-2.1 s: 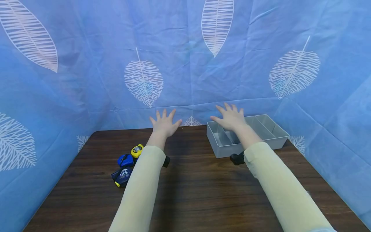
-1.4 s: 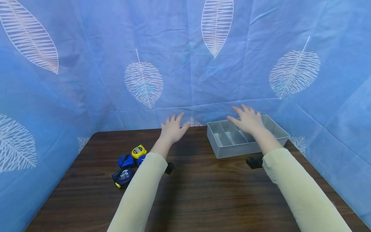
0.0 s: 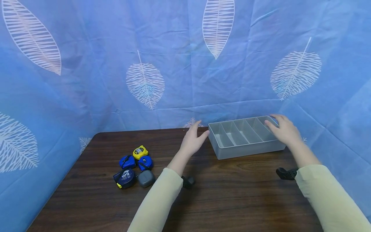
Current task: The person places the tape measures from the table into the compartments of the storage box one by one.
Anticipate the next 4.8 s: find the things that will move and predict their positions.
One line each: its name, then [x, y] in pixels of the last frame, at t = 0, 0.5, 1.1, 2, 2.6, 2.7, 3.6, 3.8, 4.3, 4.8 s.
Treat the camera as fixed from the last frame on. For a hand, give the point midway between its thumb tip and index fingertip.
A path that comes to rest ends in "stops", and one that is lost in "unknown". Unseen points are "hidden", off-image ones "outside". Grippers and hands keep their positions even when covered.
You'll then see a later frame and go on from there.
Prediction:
gray divided storage box: [249, 137] [249, 137] [249, 137] [249, 137] [248, 137] [248, 137] [247, 138] [247, 138] [244, 140] [241, 142]
left hand: [209, 125] [211, 130] [216, 135] [224, 141] [225, 140] [224, 140] [222, 141] [221, 141] [218, 143] [214, 145]
right hand: [272, 117] [286, 121] [292, 127] [292, 133] [291, 133] [291, 133] [290, 134] [289, 134] [287, 137] [284, 139]

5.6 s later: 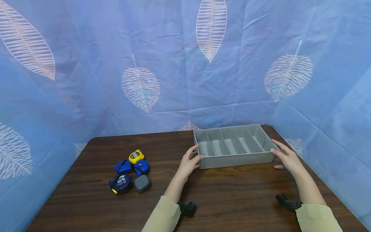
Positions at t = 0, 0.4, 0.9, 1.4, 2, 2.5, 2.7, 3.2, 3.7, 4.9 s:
gray divided storage box: [234, 146] [231, 148] [228, 150] [226, 152] [224, 154] [221, 156] [220, 158] [217, 159] [215, 161] [211, 165]
left hand: [205, 149] [202, 151] [197, 154] [195, 155] [191, 158] [187, 160] [186, 161] [183, 163] [180, 164] [175, 168]
right hand: [277, 143] [274, 145] [271, 147] [269, 149] [265, 151] [263, 152] [262, 154] [260, 155] [258, 157] [254, 160]

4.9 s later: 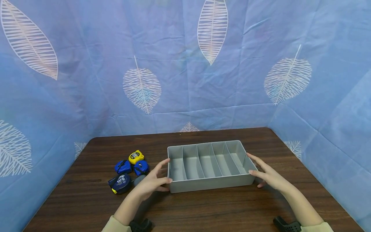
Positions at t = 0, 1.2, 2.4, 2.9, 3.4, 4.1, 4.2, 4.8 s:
left hand: [175, 168] [175, 169] [165, 164] [157, 163] [151, 165] [137, 168] [136, 168] [130, 170]

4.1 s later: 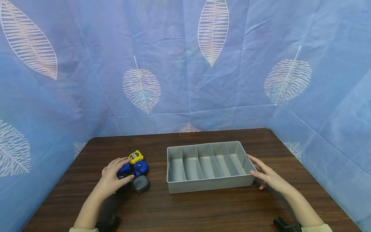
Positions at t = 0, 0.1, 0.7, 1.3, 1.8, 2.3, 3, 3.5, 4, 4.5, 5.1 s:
dark navy 5m tape measure: [122, 184] [122, 184] [122, 184] [122, 184] [122, 184] [118, 182] [118, 182] [118, 182] [118, 182] [117, 181] [116, 178]
left hand: [137, 168] [135, 169] [129, 170] [126, 172] [124, 174] [127, 178] [127, 179] [126, 180] [126, 180] [126, 179] [125, 174]

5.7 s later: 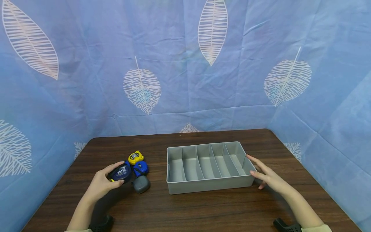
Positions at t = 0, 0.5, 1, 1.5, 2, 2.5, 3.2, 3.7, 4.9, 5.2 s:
dark navy 5m tape measure: [119, 173] [124, 170] [128, 168] [132, 166] [137, 163] [143, 160] [149, 160] [151, 161] [163, 166] [166, 168]
left hand: [129, 171] [132, 168] [136, 166] [141, 163] [146, 160] [152, 157] [158, 157] [161, 158] [173, 165] [176, 166]

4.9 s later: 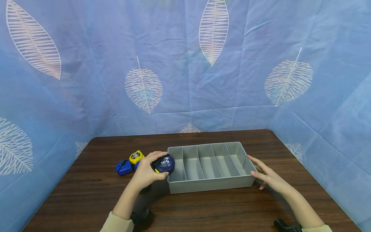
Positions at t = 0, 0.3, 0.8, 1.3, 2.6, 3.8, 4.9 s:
dark navy 5m tape measure: [163, 165] [166, 167] [170, 169] [173, 170] [175, 174] stops
left hand: [173, 163] [176, 165] [179, 167] [181, 169] [185, 174] stops

